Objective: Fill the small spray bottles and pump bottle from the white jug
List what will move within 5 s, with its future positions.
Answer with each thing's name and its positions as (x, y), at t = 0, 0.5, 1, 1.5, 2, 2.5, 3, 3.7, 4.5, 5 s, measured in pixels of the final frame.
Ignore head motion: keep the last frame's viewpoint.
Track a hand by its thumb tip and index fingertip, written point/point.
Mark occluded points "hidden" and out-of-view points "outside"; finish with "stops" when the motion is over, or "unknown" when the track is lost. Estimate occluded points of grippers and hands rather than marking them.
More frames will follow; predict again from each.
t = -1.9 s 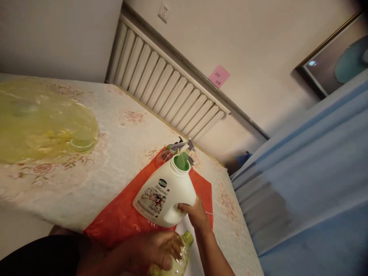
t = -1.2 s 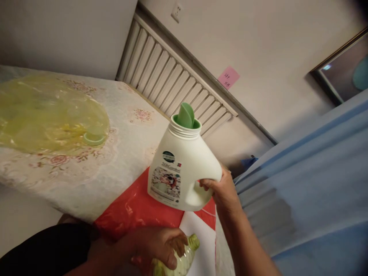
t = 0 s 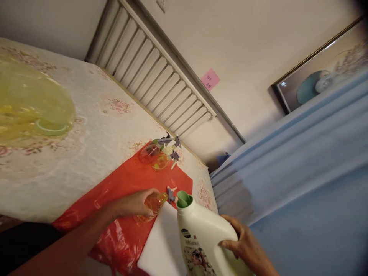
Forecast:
right hand: (218, 241)/(215, 221) (219, 243)/(209, 219) (217, 238)/(208, 216) (216, 237)/(207, 215) (216, 235)/(207, 214) stops

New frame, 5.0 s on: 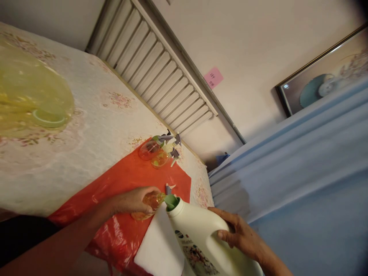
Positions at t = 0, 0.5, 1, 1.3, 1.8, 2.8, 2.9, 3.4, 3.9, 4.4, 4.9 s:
right hand: (216, 233)/(206, 211) (216, 233)/(206, 211) (216, 233)/(206, 210) (216, 233)/(206, 211) (216, 232)/(206, 210) (216, 233)/(206, 210) (216, 233)/(206, 211) (216, 233)/(206, 210) (215, 232)/(206, 210) (216, 233)/(206, 210) (212, 239)/(207, 229)

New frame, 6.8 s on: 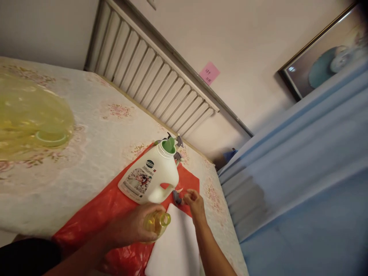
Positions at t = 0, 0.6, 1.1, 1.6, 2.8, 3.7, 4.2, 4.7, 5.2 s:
gray and peach trigger spray head: (177, 197) (177, 198) (214, 193) (235, 191) (180, 210) (177, 209) (179, 210) (183, 211) (182, 211)
left hand: (155, 237)/(166, 215) (155, 236)/(168, 213) (158, 234)/(170, 213) (157, 234)/(170, 213) (161, 234)/(174, 213) (161, 236)/(172, 218) stops
right hand: (184, 193)/(185, 191) (183, 204)/(178, 200) (209, 199)/(209, 193) (225, 199)/(226, 194) (171, 219)/(172, 209) (171, 221)/(171, 211) (171, 225)/(172, 212) (174, 223)/(177, 211) (172, 224)/(176, 211)

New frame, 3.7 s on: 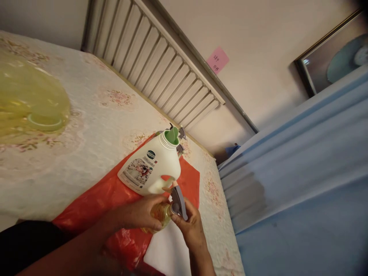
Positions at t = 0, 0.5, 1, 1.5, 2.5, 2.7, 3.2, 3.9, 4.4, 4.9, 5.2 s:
small clear yellow bottle: (160, 215) (161, 215) (161, 215) (161, 215) (160, 216) (160, 216) (162, 214) (172, 224) hidden hidden hidden
left hand: (160, 228)/(172, 210) (160, 228)/(173, 208) (161, 227)/(172, 207) (161, 228)/(172, 208) (162, 227)/(173, 208) (162, 227)/(172, 208) (165, 222)/(170, 198) (180, 215)/(179, 206) (178, 217)/(180, 206) (179, 218)/(176, 212) (179, 217)/(176, 210)
right hand: (171, 214)/(172, 203) (171, 218)/(173, 205) (174, 216)/(177, 203) (172, 217)/(176, 204) (169, 216)/(172, 206) (169, 216)/(172, 208) (170, 213)/(174, 207) (176, 217)/(176, 207) (175, 214)/(175, 212) stops

